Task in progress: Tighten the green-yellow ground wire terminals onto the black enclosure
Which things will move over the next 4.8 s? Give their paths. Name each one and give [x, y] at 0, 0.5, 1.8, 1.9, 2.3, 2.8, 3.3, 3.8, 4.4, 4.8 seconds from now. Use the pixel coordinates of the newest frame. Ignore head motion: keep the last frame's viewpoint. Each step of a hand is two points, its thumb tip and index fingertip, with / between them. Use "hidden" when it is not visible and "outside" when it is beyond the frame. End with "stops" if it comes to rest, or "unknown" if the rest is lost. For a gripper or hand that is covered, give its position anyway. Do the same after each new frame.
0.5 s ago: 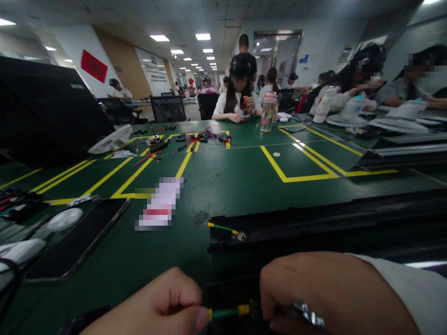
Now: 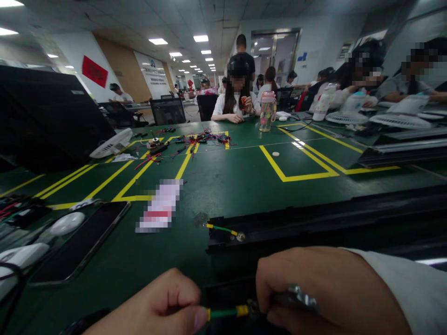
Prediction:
silver open-end wrench: [293, 298] [307, 313] [299, 293] [308, 288] [305, 316] [301, 315] [300, 317] [313, 317] [312, 322] [300, 312]
right hand: [285, 310]/[275, 315] [281, 318]/[282, 323] [282, 308]/[280, 312] [286, 302]/[288, 303] [274, 314]/[284, 322] [278, 321]/[275, 329] [264, 313]/[268, 318] [271, 316]/[285, 321] [278, 313]/[279, 328] [247, 291]/[257, 290]

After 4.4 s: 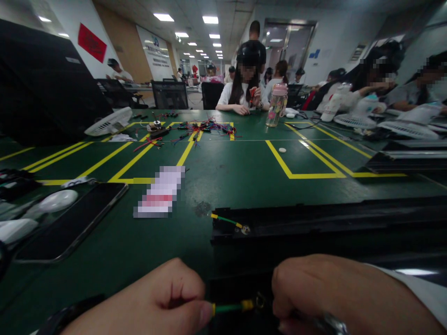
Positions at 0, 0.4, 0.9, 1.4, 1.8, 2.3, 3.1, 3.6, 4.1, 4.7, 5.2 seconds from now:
silver open-end wrench: [327, 324] [320, 314] [322, 305] [316, 307] [319, 309] [309, 273] [320, 319] [320, 313] [325, 296] [317, 316] [318, 312]
left hand: [208, 305]/[183, 332] [208, 305]/[186, 326] [207, 300]/[190, 322] [207, 303]/[191, 323] [206, 301]/[189, 321] [215, 298]/[183, 333] [210, 300]/[188, 326] [206, 302]/[183, 325] [205, 305]/[185, 323] [209, 303]/[184, 329] [210, 304]/[182, 329]
right hand: [288, 311]/[291, 328] [260, 287]/[269, 287] [284, 305]/[289, 309] [275, 298]/[278, 304] [260, 286]/[265, 281] [292, 294]/[292, 291] [276, 303]/[284, 315] [293, 311]/[287, 320] [294, 298]/[300, 303] [290, 313]/[290, 324] [287, 301]/[285, 309]

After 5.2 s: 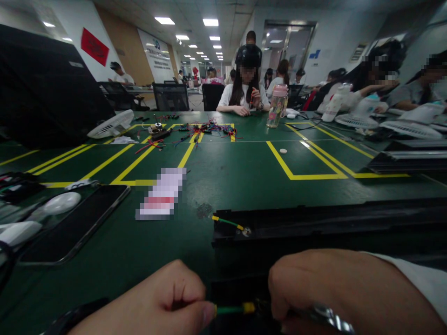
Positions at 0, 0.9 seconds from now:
silver open-end wrench: [321, 316] [327, 327]
right hand: [289, 304]/[288, 313] [285, 312]/[298, 326]

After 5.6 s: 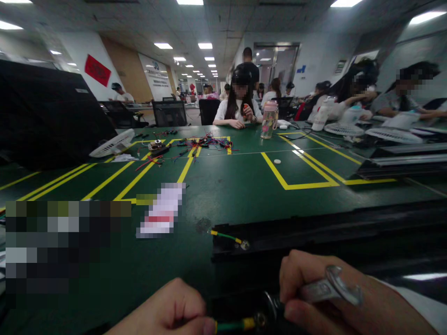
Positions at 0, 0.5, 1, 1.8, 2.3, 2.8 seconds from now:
silver open-end wrench: [314, 292] [308, 323] [307, 323] [313, 304] [318, 322] [309, 317]
right hand: [286, 307]/[292, 317] [256, 333]/[269, 334] outside [275, 316]/[285, 333] [276, 334]/outside [260, 326]/[271, 327]

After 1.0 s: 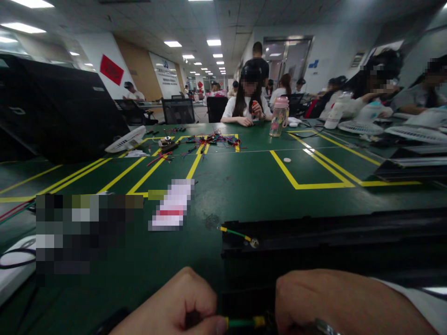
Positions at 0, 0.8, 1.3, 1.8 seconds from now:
silver open-end wrench: [323, 328] [331, 309] [334, 327] [326, 321]
left hand: [216, 319]/[204, 328] [207, 322]/outside [211, 332]/outside outside
right hand: outside [289, 316]/outside [289, 334]/outside [273, 326]/[284, 327]

